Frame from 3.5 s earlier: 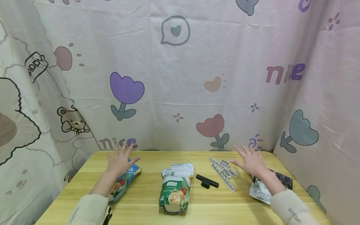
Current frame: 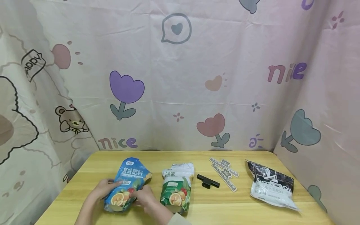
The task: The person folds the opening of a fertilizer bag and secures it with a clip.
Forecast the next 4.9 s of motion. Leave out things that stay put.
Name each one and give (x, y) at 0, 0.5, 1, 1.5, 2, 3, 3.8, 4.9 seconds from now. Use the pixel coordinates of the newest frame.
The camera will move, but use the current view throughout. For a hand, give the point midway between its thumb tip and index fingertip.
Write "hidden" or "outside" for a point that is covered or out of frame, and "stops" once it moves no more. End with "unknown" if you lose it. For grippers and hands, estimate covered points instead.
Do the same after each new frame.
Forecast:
left hand: (113, 184) (113, 180) (114, 175) (109, 170) (106, 166) (106, 166) (118, 169) (123, 182)
right hand: (127, 195) (132, 188) (135, 186) (136, 177) (138, 174) (137, 173) (132, 175) (128, 183)

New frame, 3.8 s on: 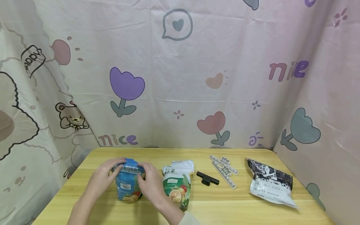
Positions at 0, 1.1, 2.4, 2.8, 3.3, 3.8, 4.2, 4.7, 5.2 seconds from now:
left hand: (118, 166) (123, 178) (124, 178) (124, 178) (125, 178) (124, 179) (124, 179) (125, 176) (127, 173)
right hand: (132, 172) (128, 179) (130, 179) (130, 179) (131, 179) (132, 180) (131, 180) (127, 176) (131, 173)

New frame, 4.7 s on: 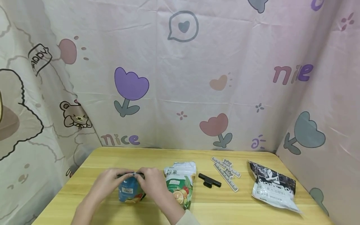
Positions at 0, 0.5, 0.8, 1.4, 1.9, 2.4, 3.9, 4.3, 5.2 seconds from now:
right hand: (130, 176) (133, 173) (133, 174) (137, 173) (133, 173) (133, 171) (130, 177) (132, 176) (130, 172)

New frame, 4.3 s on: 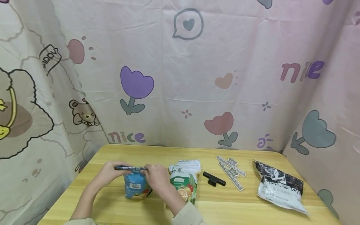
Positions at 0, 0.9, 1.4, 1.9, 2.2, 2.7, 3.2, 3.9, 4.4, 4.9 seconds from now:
left hand: (127, 172) (128, 170) (130, 168) (125, 168) (125, 167) (130, 175) (132, 176) stops

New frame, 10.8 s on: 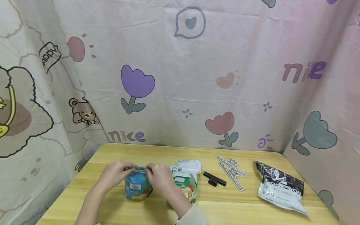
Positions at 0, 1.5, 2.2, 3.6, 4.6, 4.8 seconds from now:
left hand: (133, 171) (130, 169) (129, 174) (131, 176) (130, 174) (124, 173)

